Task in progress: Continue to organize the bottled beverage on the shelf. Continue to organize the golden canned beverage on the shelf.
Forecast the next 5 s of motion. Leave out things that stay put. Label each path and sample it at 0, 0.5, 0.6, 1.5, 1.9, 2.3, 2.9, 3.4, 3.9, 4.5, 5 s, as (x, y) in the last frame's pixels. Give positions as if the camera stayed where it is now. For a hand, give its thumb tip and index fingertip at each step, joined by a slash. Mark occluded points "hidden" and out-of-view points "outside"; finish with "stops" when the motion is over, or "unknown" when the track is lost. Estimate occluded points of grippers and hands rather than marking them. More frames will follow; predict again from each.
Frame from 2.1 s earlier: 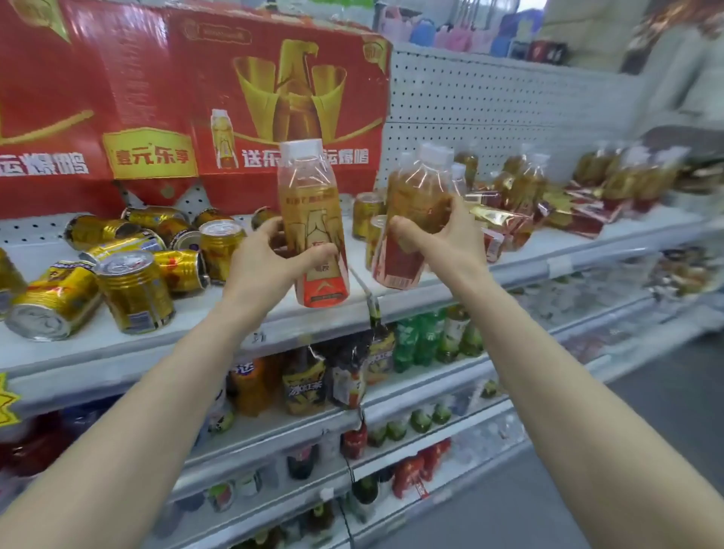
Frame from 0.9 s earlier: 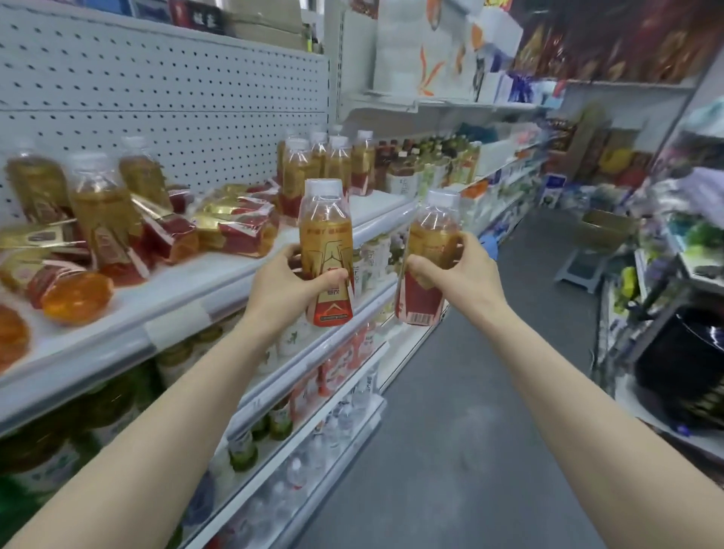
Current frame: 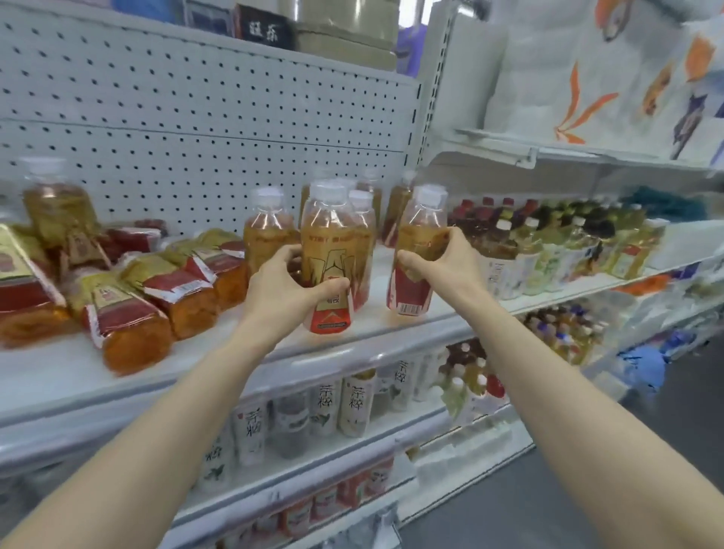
amber drink bottle with white cap: (330, 258) (310, 269) (308, 269) (435, 256) (430, 249) (423, 245) (416, 249) (416, 249) hidden hidden hidden
amber drink bottle with white cap: (417, 252) (386, 236) (383, 234) (386, 233) (386, 233) (386, 233) (386, 233) (386, 233) hidden hidden hidden
left hand: (348, 280)/(315, 249) (339, 285)/(290, 258) (337, 286)/(287, 258) (448, 270)/(412, 242) (379, 269)/(331, 231) (379, 265)/(346, 238) (341, 289)/(321, 256) (5, 342)/outside outside unknown
right hand: (401, 255)/(430, 240) (367, 240)/(391, 227) (366, 240)/(390, 224) (433, 225)/(443, 193) (421, 226)/(433, 193) (414, 223)/(428, 189) (415, 184)/(420, 167) (166, 232)/(183, 199) outside outside unknown

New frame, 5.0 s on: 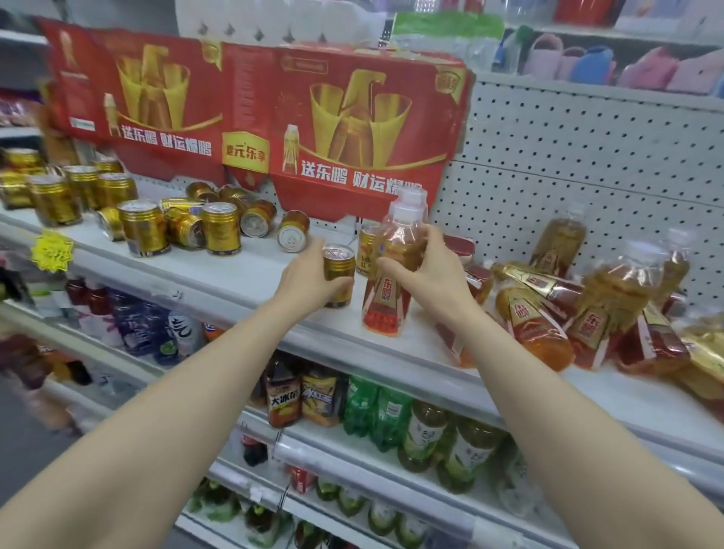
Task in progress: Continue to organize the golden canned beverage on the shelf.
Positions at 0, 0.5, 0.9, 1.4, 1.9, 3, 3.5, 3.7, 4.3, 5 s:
amber drink bottle with white cap: (394, 269) (408, 263) (407, 264) (414, 252) (414, 252) hidden hidden hidden hidden hidden
golden drink can: (337, 275) (288, 248) (275, 260) (285, 258) (289, 260) (116, 218) (48, 181) (76, 171) (109, 178) (98, 173)
golden drink can: (369, 247) (369, 247) (369, 247) (359, 242) (363, 256) (194, 198) (147, 156) (146, 151) (154, 191) (114, 135)
left hand: (352, 277)/(324, 248) (302, 248)/(278, 220) (279, 258)/(268, 226) (284, 260)/(280, 227) (281, 273)/(283, 237) (97, 228)/(84, 192) (22, 187)/(12, 159) (51, 177)/(42, 153) (83, 176)/(76, 145) (71, 138)/(78, 121)
right hand: (378, 260)/(409, 228) (388, 250)/(424, 231) (381, 249)/(424, 236) (332, 245)/(353, 216) (349, 247)/(363, 223) (160, 188)/(185, 177) (111, 136)/(132, 123) (116, 134)/(136, 121) (131, 164)/(147, 160) (92, 122)/(123, 125)

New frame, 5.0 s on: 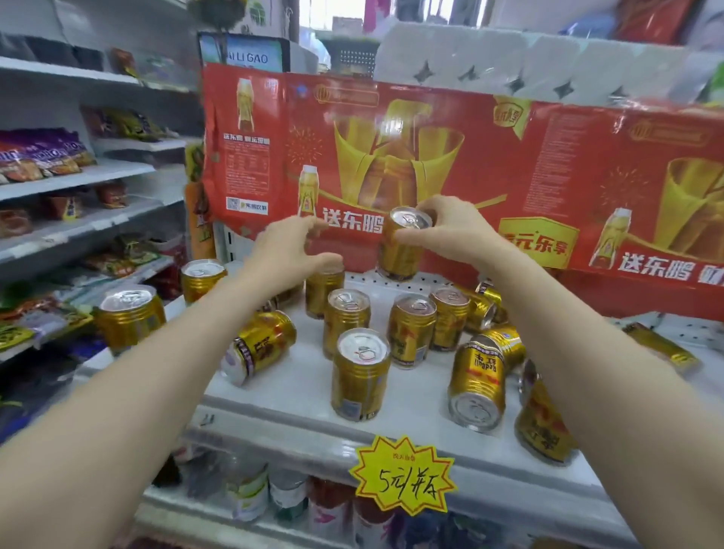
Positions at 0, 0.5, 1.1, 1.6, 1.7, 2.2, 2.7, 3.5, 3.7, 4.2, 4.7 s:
golden drink can: (402, 243) (395, 292) hidden hidden hidden hidden hidden (397, 285) stops
golden drink can: (274, 284) (274, 284) (274, 284) (272, 278) (269, 273) (277, 274) (280, 267) stops
golden drink can: (258, 345) (258, 345) (258, 345) (258, 345) (258, 345) (258, 345) (258, 345) (223, 322) (220, 316) (189, 301) (189, 301)
golden drink can: (230, 314) (230, 314) (230, 314) (230, 314) (230, 314) (230, 314) (230, 314) (230, 314) (230, 314) (226, 323) (229, 299)
golden drink can: (204, 281) (204, 281) (203, 291) (207, 291) (207, 290) (202, 289) (189, 300) (196, 287) (197, 283) (201, 275) (198, 277)
left hand: (347, 256)/(327, 222) (356, 295)/(345, 281) (221, 280)/(225, 253) (225, 281)/(226, 253) (225, 283)/(226, 254) (215, 284)/(230, 255) (227, 307)/(256, 280) (223, 317)/(263, 282) (222, 309)/(258, 281) (199, 282)/(227, 253) (195, 278)/(220, 252)
right hand: (394, 233)/(417, 227) (383, 286)/(407, 278) (296, 290)/(267, 255) (279, 301)/(280, 276) (271, 286)/(278, 263) (276, 287)/(272, 248) (275, 299)/(288, 283) (246, 315)/(275, 309) (265, 326)/(272, 316) (231, 340)/(215, 294) (207, 293)/(252, 276)

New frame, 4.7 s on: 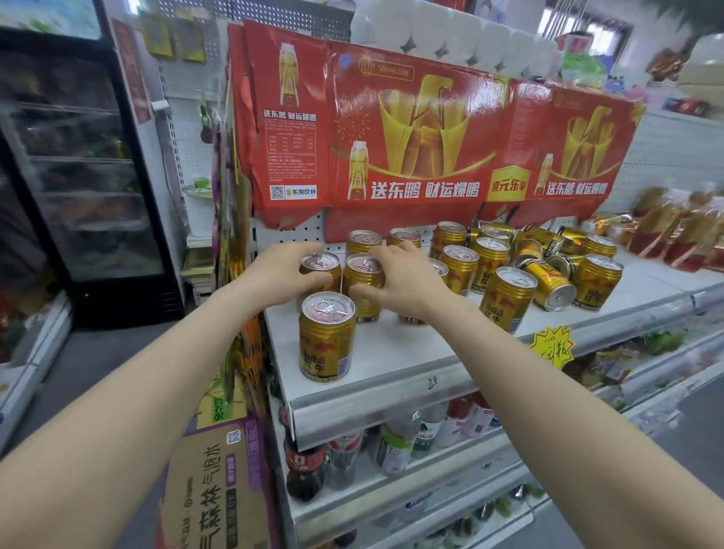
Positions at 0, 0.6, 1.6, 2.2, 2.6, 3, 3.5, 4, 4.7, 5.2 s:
golden drink can: (508, 299) (508, 299) (496, 296) (494, 296) (480, 298) (468, 299) (461, 288) stops
golden drink can: (547, 284) (547, 284) (547, 284) (550, 280) (547, 274) (540, 284) (549, 285) (518, 289) (518, 281) (518, 281)
golden drink can: (596, 281) (596, 281) (596, 281) (596, 281) (596, 281) (596, 281) (591, 284) (542, 279) (537, 282) (524, 288)
golden drink can: hidden hidden hidden hidden hidden hidden hidden (614, 268) (586, 272) (569, 271)
left hand: (331, 275)/(322, 244) (351, 331)/(357, 284) (454, 286)/(437, 261) (526, 289)/(500, 256) (511, 290)/(489, 256) (499, 288)/(483, 258) (560, 275)/(543, 248) (523, 276)/(504, 256) (561, 275)/(539, 245) (553, 283)/(526, 250)
right hand: (350, 285)/(371, 258) (410, 282)/(414, 260) (492, 292)/(488, 256) (533, 287)/(547, 260) (543, 275)/(548, 250) (531, 281)/(529, 250) (585, 273)/(578, 257) (540, 277)/(521, 248) (580, 291)/(555, 253) (561, 282)/(546, 246)

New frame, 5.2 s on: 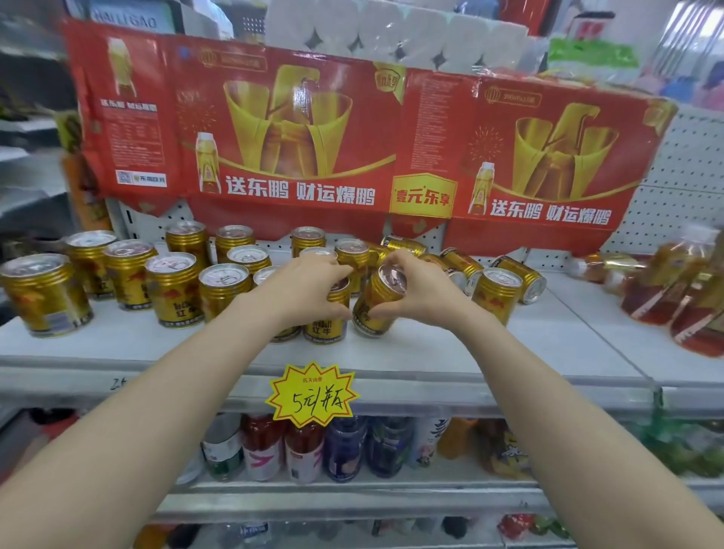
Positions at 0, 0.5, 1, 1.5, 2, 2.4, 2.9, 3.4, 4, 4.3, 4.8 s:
golden drink can: (379, 254) (379, 254) (379, 254) (379, 254) (379, 254) (370, 251) (380, 239) stops
left hand: (356, 312)/(351, 267) (365, 300)/(358, 259) (395, 303)/(363, 286) (391, 306)/(368, 278) (358, 236)/(350, 220) (354, 259)/(350, 241) (352, 254)/(346, 243) (374, 247)/(374, 228) (371, 255)/(367, 243) (373, 255)/(372, 238) (416, 255)/(408, 256)
right hand: (367, 313)/(380, 266) (438, 283)/(418, 244) (396, 301)/(387, 263) (389, 296)/(399, 253) (402, 233)/(401, 224) (374, 269)/(375, 246) (377, 243)/(369, 223) (422, 238)/(424, 233) (397, 250)/(405, 221) (400, 257)/(401, 232) (440, 277)/(459, 263)

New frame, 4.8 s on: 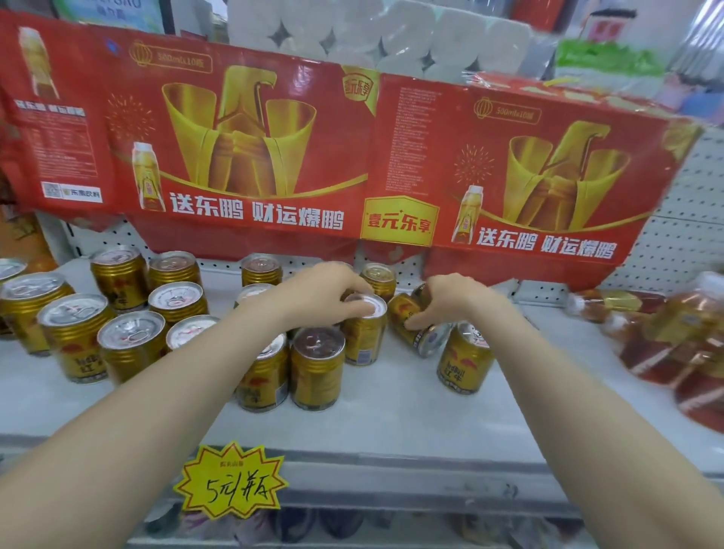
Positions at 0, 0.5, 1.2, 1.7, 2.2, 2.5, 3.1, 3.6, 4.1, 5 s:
golden drink can: (415, 324) (408, 328) (415, 292) (412, 312) (415, 321) (415, 321) (415, 321) (422, 310) (427, 312) (445, 330)
golden drink can: (465, 358) (465, 358) (465, 358) (465, 358) (465, 358) (455, 371) (430, 373) (430, 373) (430, 373) (422, 375)
golden drink can: (440, 306) (440, 306) (440, 306) (440, 306) (440, 306) (440, 306) (440, 306) (446, 303) (475, 327) (499, 347)
golden drink can: (505, 319) (505, 319) (505, 319) (505, 319) (505, 319) (505, 319) (505, 319) (505, 319) (510, 321) (519, 327)
left hand: (376, 305)/(370, 301) (370, 323)/(356, 310) (369, 314)/(371, 305) (381, 324)/(373, 301) (372, 343)/(367, 299) (352, 365)/(345, 320) (392, 311)/(389, 285) (416, 313)/(425, 293) (424, 311)/(428, 294) (461, 392)/(432, 327)
right hand: (408, 325)/(434, 304) (397, 341)/(409, 298) (411, 283)/(420, 250) (410, 317)/(421, 291) (452, 315)/(457, 306) (439, 368)/(439, 326) (494, 304)/(489, 290) (439, 319)/(457, 289) (464, 313)/(475, 288) (528, 341)/(549, 312)

